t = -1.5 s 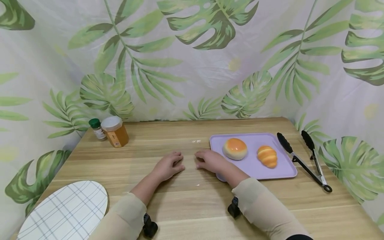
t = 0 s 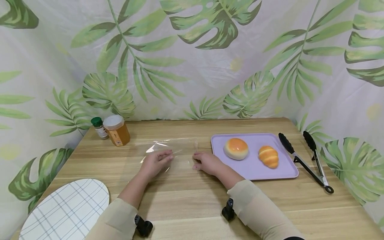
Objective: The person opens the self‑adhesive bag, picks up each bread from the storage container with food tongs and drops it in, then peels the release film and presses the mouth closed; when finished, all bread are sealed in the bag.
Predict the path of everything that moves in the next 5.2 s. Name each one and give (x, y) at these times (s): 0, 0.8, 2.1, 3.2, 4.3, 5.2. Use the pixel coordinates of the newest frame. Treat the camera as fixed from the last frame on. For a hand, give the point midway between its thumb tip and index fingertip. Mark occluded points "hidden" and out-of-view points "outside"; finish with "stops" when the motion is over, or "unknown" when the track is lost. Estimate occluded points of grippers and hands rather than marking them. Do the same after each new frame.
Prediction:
black and steel food tongs: (309, 163) (309, 163) (309, 163) (308, 161) (304, 159) (293, 174)
right hand: (186, 161) (185, 161) (220, 145) (303, 157) (298, 161) (292, 179)

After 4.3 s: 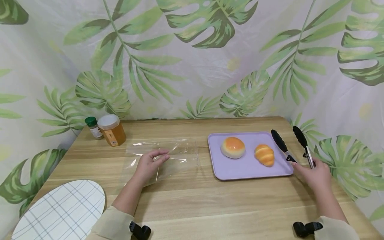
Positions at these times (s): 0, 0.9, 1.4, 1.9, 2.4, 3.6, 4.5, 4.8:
clear self-adhesive plastic bag: (162, 161) (162, 162) (162, 162) (162, 162) (162, 161) (170, 165) (167, 162) (169, 166)
striped croissant: (264, 155) (264, 155) (264, 155) (264, 151) (234, 142) (182, 167) (177, 170) (173, 170)
black and steel food tongs: (299, 157) (289, 172) (289, 175) (288, 172) (263, 162) (211, 166) (206, 166) (203, 167)
left hand: (163, 153) (163, 153) (164, 154) (164, 154) (165, 155) (174, 160) (171, 157) (171, 158)
right hand: (294, 160) (287, 177) (286, 180) (286, 177) (262, 167) (211, 165) (206, 166) (205, 166)

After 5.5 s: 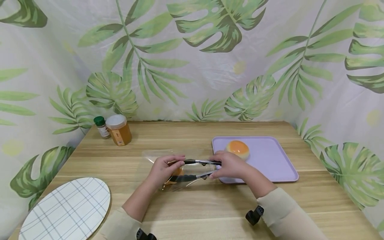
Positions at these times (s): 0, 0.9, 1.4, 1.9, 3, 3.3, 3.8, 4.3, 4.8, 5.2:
clear self-adhesive plastic bag: (176, 171) (172, 172) (169, 171) stops
striped croissant: (174, 173) (169, 176) stops
round bun: (238, 150) (238, 150) (238, 150) (238, 150) (238, 150) (237, 151) (226, 150) (208, 159) (197, 163) (189, 165)
black and steel food tongs: (200, 169) (196, 171) (213, 165) (248, 158) (265, 164) (265, 164) (256, 165) (241, 166) (228, 166) (220, 167)
left hand: (178, 161) (178, 161) (176, 158) (172, 154) (173, 155) stops
right hand: (201, 168) (196, 169) (214, 164) (245, 160) (263, 169) (264, 169) (257, 168) (241, 168) (229, 168) (222, 168)

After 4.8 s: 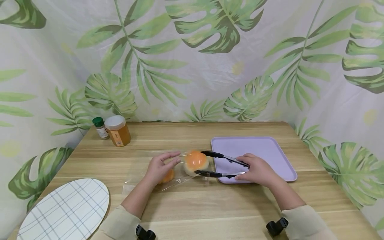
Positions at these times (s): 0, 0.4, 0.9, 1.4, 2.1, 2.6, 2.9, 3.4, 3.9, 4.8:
round bun: (196, 163) (188, 165) stops
black and steel food tongs: (227, 167) (219, 168) (216, 167) (220, 166) (269, 154) (300, 158) (304, 158) (305, 159) (305, 159) (307, 163)
right hand: (228, 168) (221, 168) (216, 167) (221, 166) (266, 158) (294, 159) (299, 160) (298, 160) (301, 160) (221, 171)

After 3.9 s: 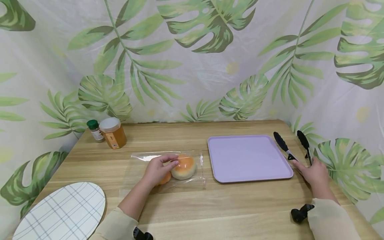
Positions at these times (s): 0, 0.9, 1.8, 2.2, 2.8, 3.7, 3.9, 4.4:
clear self-adhesive plastic bag: (164, 172) (165, 171) (164, 174) (166, 174) (170, 176) (167, 181) (165, 187) (180, 178)
striped croissant: (163, 179) (163, 178) (160, 178) (163, 181) (164, 181) (161, 185) (163, 188) (182, 182)
round bun: (184, 167) (183, 166) (183, 164) (183, 163) (183, 164) (180, 164) (177, 162) (179, 153)
left hand: (172, 160) (172, 158) (172, 157) (167, 146) (175, 145) (172, 147) (166, 145) (158, 139)
right hand: (296, 157) (218, 170) (186, 169) (188, 171) (190, 176) (191, 174) (193, 169) (198, 148)

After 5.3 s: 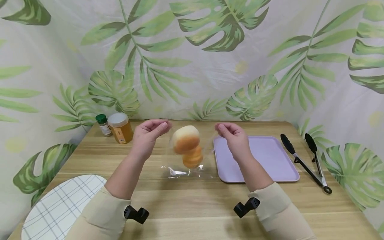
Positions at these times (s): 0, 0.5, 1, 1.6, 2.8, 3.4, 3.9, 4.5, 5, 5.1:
clear self-adhesive plastic bag: (191, 148) (189, 140) (190, 153) stops
striped croissant: (193, 157) (192, 154) (195, 165) (195, 165) (193, 167) stops
round bun: (185, 139) (183, 138) (184, 151) (184, 153) (183, 160) stops
left hand: (160, 123) (153, 120) (154, 132) (153, 130) (158, 129) (162, 130) stops
right hand: (210, 126) (213, 124) (211, 134) (214, 134) (157, 126) (159, 126) stops

